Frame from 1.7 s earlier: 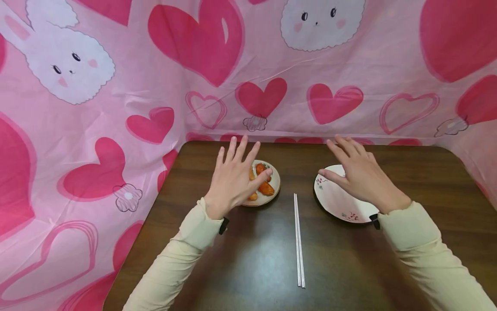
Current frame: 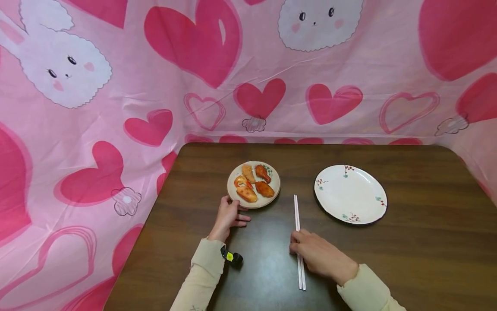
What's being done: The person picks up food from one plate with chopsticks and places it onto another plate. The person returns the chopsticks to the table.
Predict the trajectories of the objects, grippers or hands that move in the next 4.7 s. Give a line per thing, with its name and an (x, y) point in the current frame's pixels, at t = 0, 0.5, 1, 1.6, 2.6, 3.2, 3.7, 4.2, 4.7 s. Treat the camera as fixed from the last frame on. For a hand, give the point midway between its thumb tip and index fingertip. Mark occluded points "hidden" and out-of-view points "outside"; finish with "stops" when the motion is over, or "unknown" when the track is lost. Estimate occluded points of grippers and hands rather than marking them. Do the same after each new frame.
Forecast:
pair of pale pink chopsticks: (299, 242) (300, 246) (299, 250) (278, 243) (302, 204) stops
right hand: (297, 258) (295, 259) (292, 262) (279, 247) (303, 208) (301, 204) (302, 204) (302, 204) (303, 208)

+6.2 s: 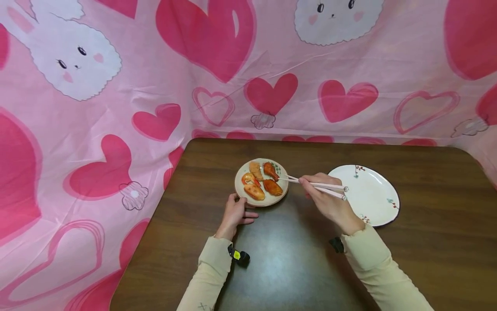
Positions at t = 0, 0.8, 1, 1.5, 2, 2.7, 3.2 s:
pair of pale pink chopsticks: (311, 184) (296, 177) (296, 177) (295, 180) (295, 183) (297, 185) (299, 185)
right hand: (301, 183) (289, 175) (288, 175) (287, 179) (287, 182) (289, 185) (290, 186)

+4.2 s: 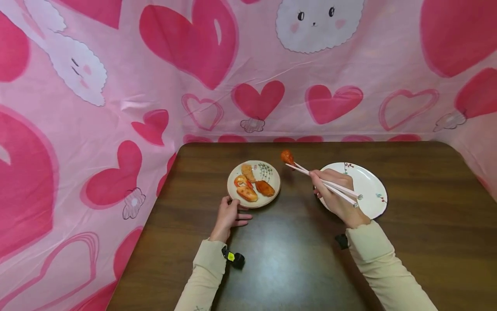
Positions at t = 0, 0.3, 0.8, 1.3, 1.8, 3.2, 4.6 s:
pair of pale pink chopsticks: (319, 180) (333, 179) (356, 183) (369, 188) (368, 190) (370, 186) (352, 184)
dark red chicken drumstick: (288, 159) (302, 158) (323, 159) (337, 167) (338, 170) stops
right hand: (311, 179) (326, 178) (348, 181) (361, 187) (360, 187) (365, 185) (342, 182)

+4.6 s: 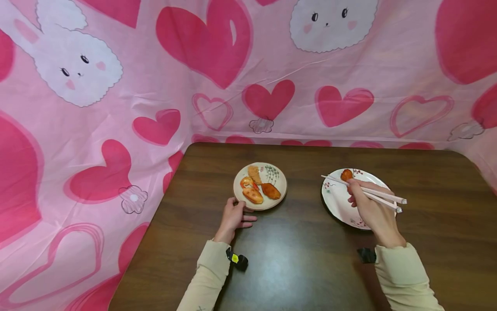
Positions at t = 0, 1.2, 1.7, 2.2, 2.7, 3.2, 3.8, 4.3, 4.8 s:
pair of pale pink chopsticks: (361, 189) (280, 183) (280, 182) (277, 182) (278, 181) (281, 180) (285, 182) stops
right hand: (351, 187) (272, 184) (273, 181) (270, 181) (271, 180) (276, 177) (279, 180) (279, 182) (279, 184)

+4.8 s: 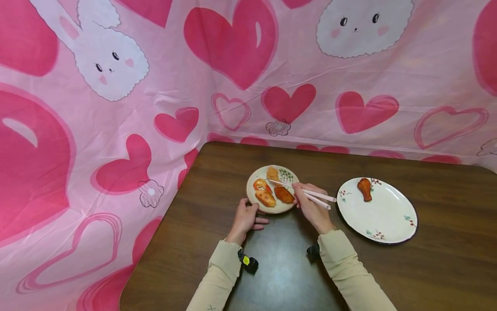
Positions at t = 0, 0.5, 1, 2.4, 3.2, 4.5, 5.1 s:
pair of pale pink chopsticks: (300, 190) (302, 192) (304, 193) (341, 193) (384, 199) (444, 218) (433, 221)
golden fried chicken drumstick: (273, 175) (274, 175) (275, 175) (306, 164) (342, 162) (397, 176) (388, 192)
right hand: (293, 189) (295, 190) (297, 190) (334, 188) (375, 191) (437, 207) (427, 212)

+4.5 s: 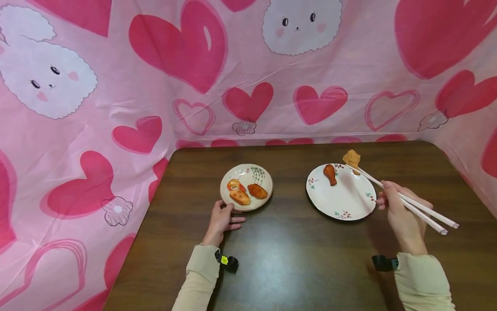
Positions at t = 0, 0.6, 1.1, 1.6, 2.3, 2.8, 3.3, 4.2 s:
pair of pale pink chopsticks: (394, 192) (387, 196) (383, 197) (381, 196) (382, 196) (370, 190) (312, 188) (267, 190)
golden fried chicken drumstick: (352, 160) (347, 175) (346, 175) (345, 176) stops
right hand: (387, 183) (381, 189) (378, 190) (375, 191) (377, 189) (361, 185) (304, 186) (257, 188)

